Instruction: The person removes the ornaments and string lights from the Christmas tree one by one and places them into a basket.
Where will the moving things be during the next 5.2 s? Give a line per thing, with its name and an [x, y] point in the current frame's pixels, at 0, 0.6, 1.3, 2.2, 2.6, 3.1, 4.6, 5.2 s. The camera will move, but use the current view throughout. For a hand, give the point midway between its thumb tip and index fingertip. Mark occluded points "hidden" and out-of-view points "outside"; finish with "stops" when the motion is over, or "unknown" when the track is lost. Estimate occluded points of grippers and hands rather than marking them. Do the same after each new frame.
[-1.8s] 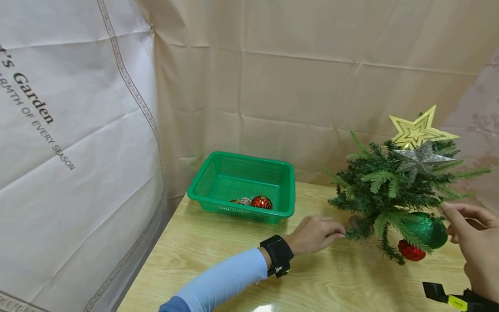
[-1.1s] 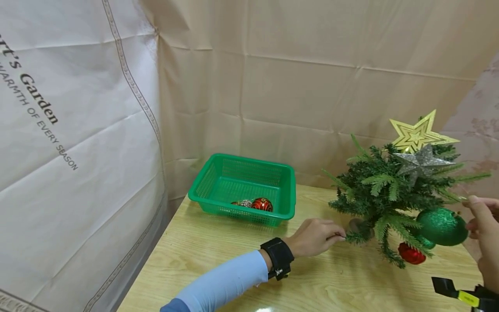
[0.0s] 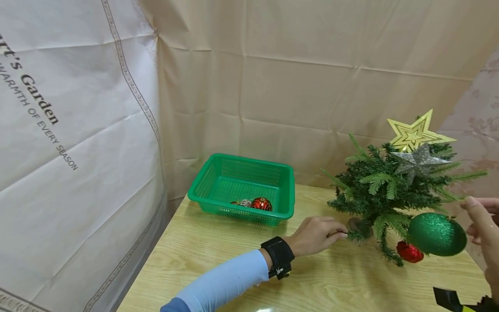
large green glitter ball ornament: [437, 235] [394, 229] [363, 232] [342, 227] [333, 222] [313, 208] [293, 196] [280, 191]
left hand: [347, 235] [344, 220] [358, 217] [348, 213] [340, 208] [320, 195] [297, 181] [284, 178]
right hand: [467, 201] [421, 198] [372, 202] [353, 204] [351, 205] [332, 213] [286, 217] [286, 216]

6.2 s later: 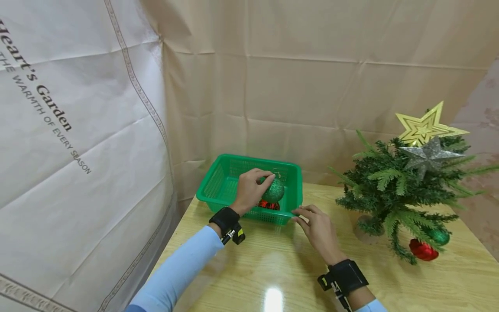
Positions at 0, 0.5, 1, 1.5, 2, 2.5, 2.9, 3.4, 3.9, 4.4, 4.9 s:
large green glitter ball ornament: [273, 190] [269, 192] [260, 191] [255, 193] [249, 193] [245, 193] [242, 193] [238, 192] [235, 193] stops
left hand: [275, 177] [269, 177] [261, 177] [256, 179] [249, 180] [246, 179] [242, 180] [238, 181] [235, 182] [233, 184] [233, 186]

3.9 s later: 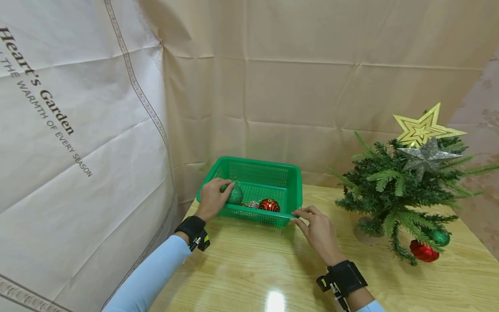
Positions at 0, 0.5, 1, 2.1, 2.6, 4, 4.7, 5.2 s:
left hand: [235, 184] [233, 186] [233, 188] [227, 190] [250, 193] [367, 208] [363, 210] [362, 211]
right hand: [293, 218] [293, 217] [293, 217] [293, 217] [295, 218] [446, 231] [443, 243] [444, 241]

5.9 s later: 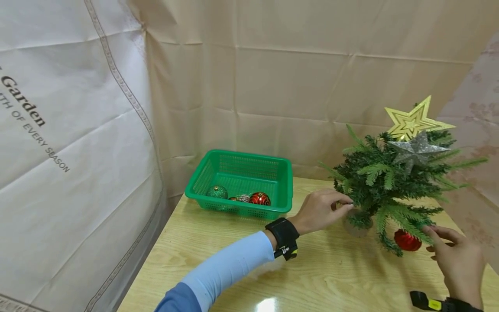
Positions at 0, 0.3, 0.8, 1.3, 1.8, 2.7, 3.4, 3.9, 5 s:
red ribbed ball ornament: [408, 240] [421, 242] [431, 244] [429, 251] [420, 258] [422, 261] [422, 269] [392, 263] [347, 250]
left hand: [352, 206] [351, 206] [352, 207] [351, 206] [351, 207] [351, 208] [352, 208] [353, 207] [347, 236]
right hand: [432, 227] [443, 223] [454, 224] [452, 228] [439, 236] [445, 239] [443, 247] [409, 242] [357, 226]

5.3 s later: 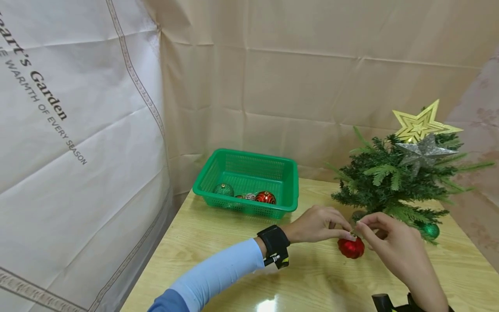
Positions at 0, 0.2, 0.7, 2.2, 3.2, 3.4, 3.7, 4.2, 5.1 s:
red ribbed ball ornament: [351, 248] [346, 246] [337, 235] [282, 197] [268, 192] [264, 192] [258, 190] [253, 190] [241, 192]
left hand: [351, 235] [349, 234] [342, 226] [286, 186] [272, 182] [266, 181] [260, 179] [255, 180] [243, 181]
right hand: [356, 224] [353, 222] [345, 217] [292, 218] [290, 210] stops

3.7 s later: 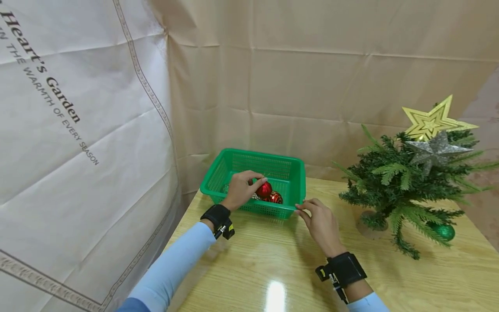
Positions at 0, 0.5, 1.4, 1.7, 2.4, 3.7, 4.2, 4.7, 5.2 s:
red ribbed ball ornament: [264, 190] [259, 190] [247, 191] stops
left hand: [266, 179] [261, 179] [249, 180] [248, 181] [249, 183] [289, 187] [360, 201] [370, 206] [369, 206]
right hand: [296, 210] [296, 210] [297, 210] [297, 210] [297, 210] [346, 226] [477, 215] [452, 221] [452, 218]

